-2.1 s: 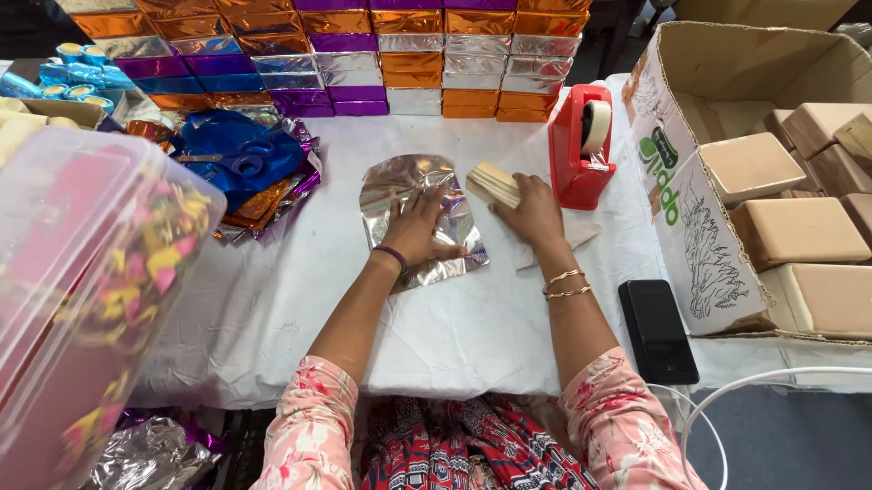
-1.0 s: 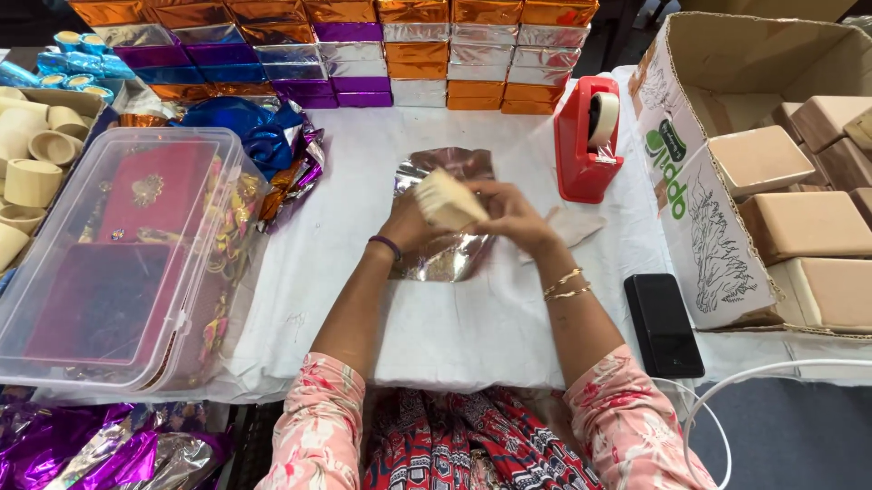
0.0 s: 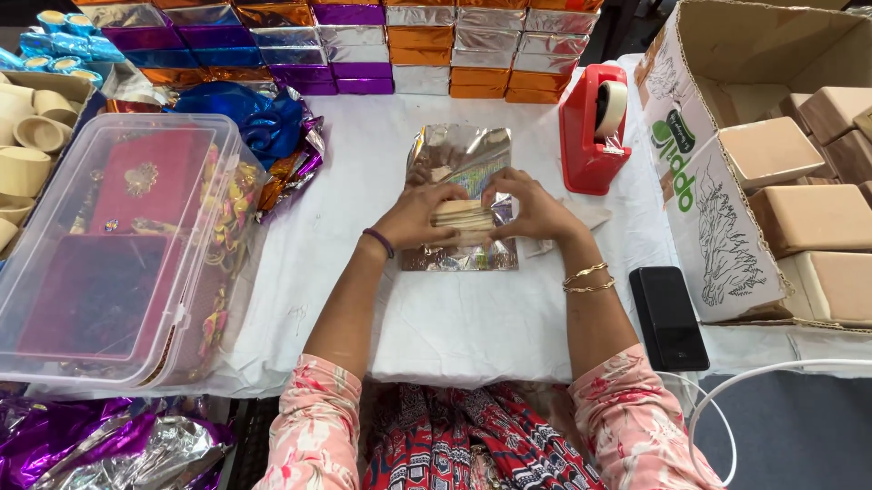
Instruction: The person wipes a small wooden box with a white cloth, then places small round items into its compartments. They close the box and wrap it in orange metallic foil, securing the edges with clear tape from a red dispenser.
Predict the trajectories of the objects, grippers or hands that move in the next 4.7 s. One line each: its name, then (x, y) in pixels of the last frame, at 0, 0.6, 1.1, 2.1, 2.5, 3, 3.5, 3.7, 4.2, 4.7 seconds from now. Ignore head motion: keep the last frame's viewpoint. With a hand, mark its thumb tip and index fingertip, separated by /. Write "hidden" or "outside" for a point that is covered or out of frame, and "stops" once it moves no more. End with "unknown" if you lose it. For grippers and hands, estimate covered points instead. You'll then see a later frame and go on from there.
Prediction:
small wooden box: (463, 220) (464, 218) (466, 211) (468, 204) (452, 202) hidden hidden hidden hidden hidden
left hand: (453, 238)/(463, 198) (460, 257)/(467, 192) (454, 250)/(452, 246) (450, 212)/(448, 207) (453, 236)/(453, 191) (438, 213)/(438, 189) (435, 198)/(437, 189) (453, 199)/(450, 188) (463, 214)/(458, 202) (457, 205)/(456, 202)
right hand: (490, 240)/(486, 201) (485, 243)/(476, 193) (481, 234)/(472, 193) (492, 244)/(479, 197) (488, 214)/(497, 212) (490, 204)/(493, 205) (482, 205)/(481, 166) (482, 202)/(481, 173) (583, 139)/(582, 135) (616, 146)/(620, 151)

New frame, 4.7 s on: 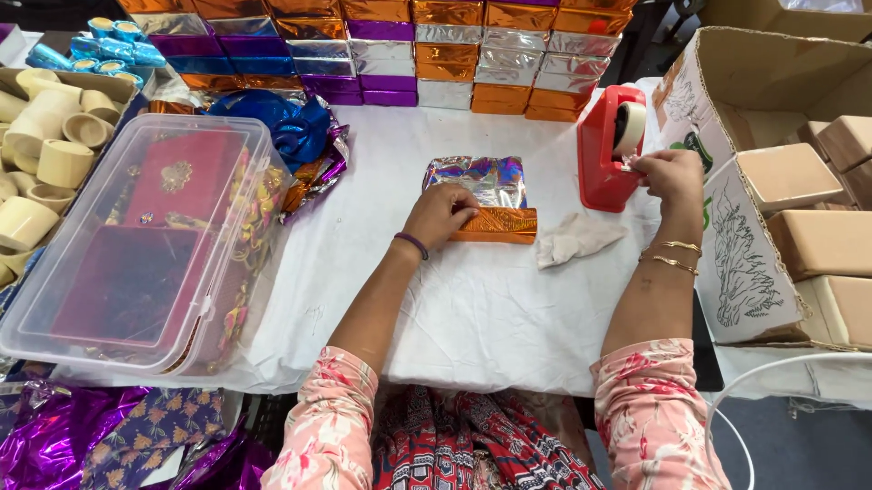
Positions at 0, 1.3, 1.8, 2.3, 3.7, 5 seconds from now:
orange and silver foil sheet: (482, 204) (484, 204) (481, 206) (478, 207) (479, 201) (486, 227)
piece of clear tape: (628, 163) (624, 205) (474, 203) (475, 203) hidden hidden
left hand: (475, 211)/(473, 208) (473, 209)/(477, 202) (471, 208)/(469, 204) (472, 208)/(468, 204) (440, 183)/(416, 147) (450, 231)/(463, 218)
right hand: (634, 161)/(637, 166) (619, 205)/(631, 193) (489, 200)/(477, 172) (483, 200)/(480, 175) (509, 190)/(522, 162) (505, 267)/(485, 209)

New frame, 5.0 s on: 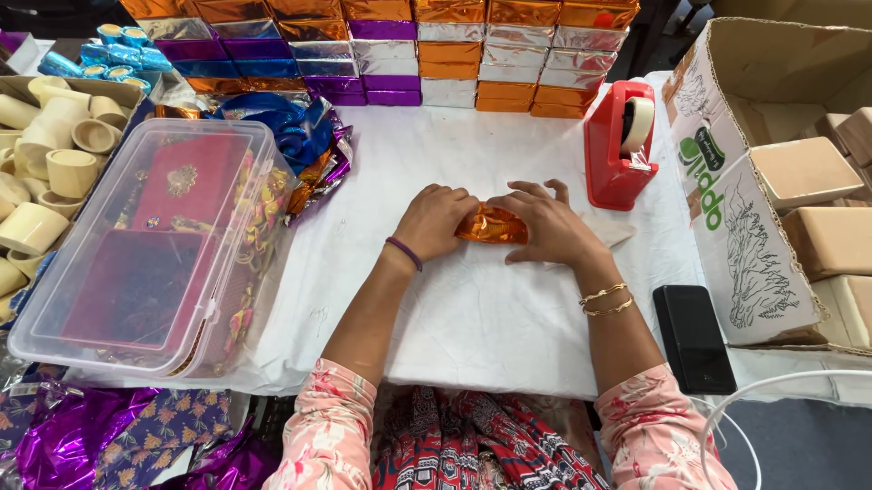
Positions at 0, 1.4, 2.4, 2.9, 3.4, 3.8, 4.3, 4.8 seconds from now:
orange and silver foil sheet: (490, 225) (485, 211) (501, 203) stops
left hand: (456, 229)/(468, 216) (461, 219)/(456, 204) (484, 214)/(482, 207) (472, 210)/(480, 209) stops
right hand: (510, 265)/(490, 207) (507, 219)/(510, 205) (513, 208)/(515, 203) (639, 156)/(639, 154) (641, 157)/(646, 161) (645, 160)/(671, 149) (639, 169)/(670, 157) (642, 173)/(658, 175)

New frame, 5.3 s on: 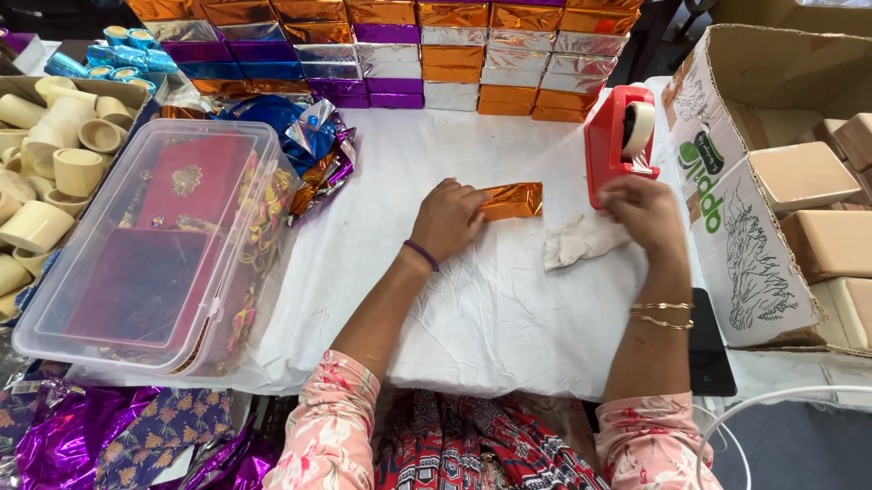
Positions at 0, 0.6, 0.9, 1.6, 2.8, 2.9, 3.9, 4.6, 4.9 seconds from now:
orange and silver foil sheet: (501, 201) (487, 208) (489, 204) (495, 202) (482, 205) (482, 205) (485, 205) (493, 206) (486, 191)
piece of clear tape: (604, 199) (488, 199) hidden hidden hidden hidden hidden hidden hidden
left hand: (481, 213)/(484, 204) (471, 214)/(482, 192) (469, 213)/(478, 201) (466, 216)/(475, 204) (474, 218)/(470, 195) (475, 218)/(471, 196) (476, 220)/(476, 181) (481, 227)/(462, 204) (465, 215)/(461, 174)
right hand: (607, 199)/(605, 194) (495, 199)/(495, 194) (490, 199)/(506, 186) (506, 209)/(532, 199) (501, 207)/(497, 203) (500, 208)/(497, 204) (490, 202)/(497, 183) (507, 223)/(519, 169) (545, 186)/(555, 162)

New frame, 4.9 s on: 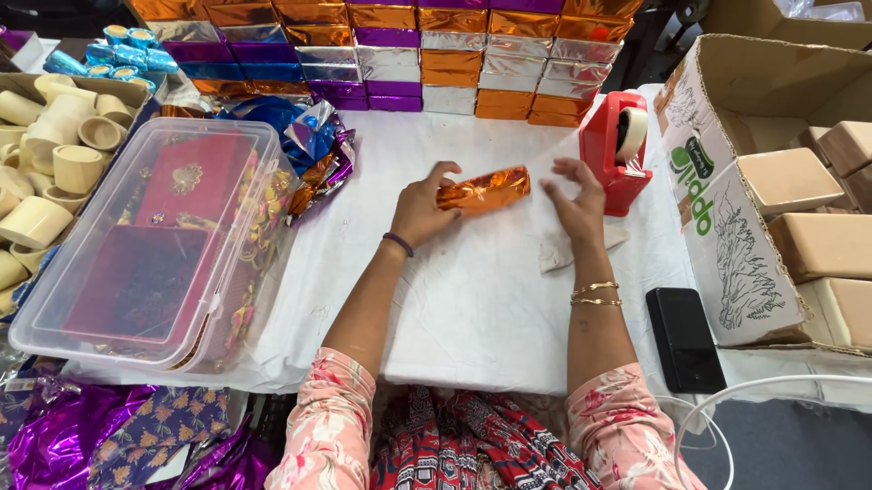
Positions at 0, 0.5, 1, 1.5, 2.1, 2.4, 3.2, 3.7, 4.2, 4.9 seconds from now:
orange and silver foil sheet: (484, 192) (481, 194) (497, 160) (504, 170) (479, 186) (483, 182) (478, 194) (475, 202) (477, 204) (478, 220)
left hand: (462, 215)/(459, 175) (462, 213)/(455, 178) (478, 192)/(449, 207) (484, 203)/(460, 183) (484, 198)/(459, 174) (448, 178)/(418, 137) (480, 193)/(474, 172) (475, 189)/(472, 182) (478, 191)/(474, 186) (471, 191)/(477, 184)
right hand: (542, 188)/(553, 165) (520, 204)/(526, 189) (486, 187)/(511, 153) (503, 189)/(541, 145) (481, 202)/(505, 178) (484, 196)/(518, 174) (480, 207)/(493, 173) (477, 212)/(494, 172) (478, 215)/(489, 176) (479, 222)/(486, 166)

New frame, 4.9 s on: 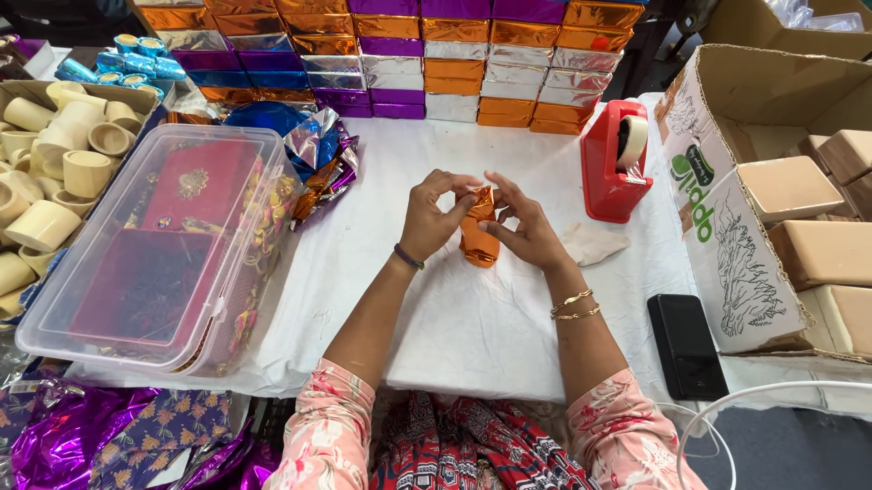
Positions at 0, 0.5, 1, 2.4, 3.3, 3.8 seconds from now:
orange and silver foil sheet: (478, 225) (485, 225) (488, 210) (480, 193) (482, 187) (484, 184)
right hand: (479, 227)/(485, 172) (484, 226)/(484, 194) (492, 212)/(492, 192) (489, 202)/(492, 175) (643, 169)/(641, 173) (642, 188)/(677, 182)

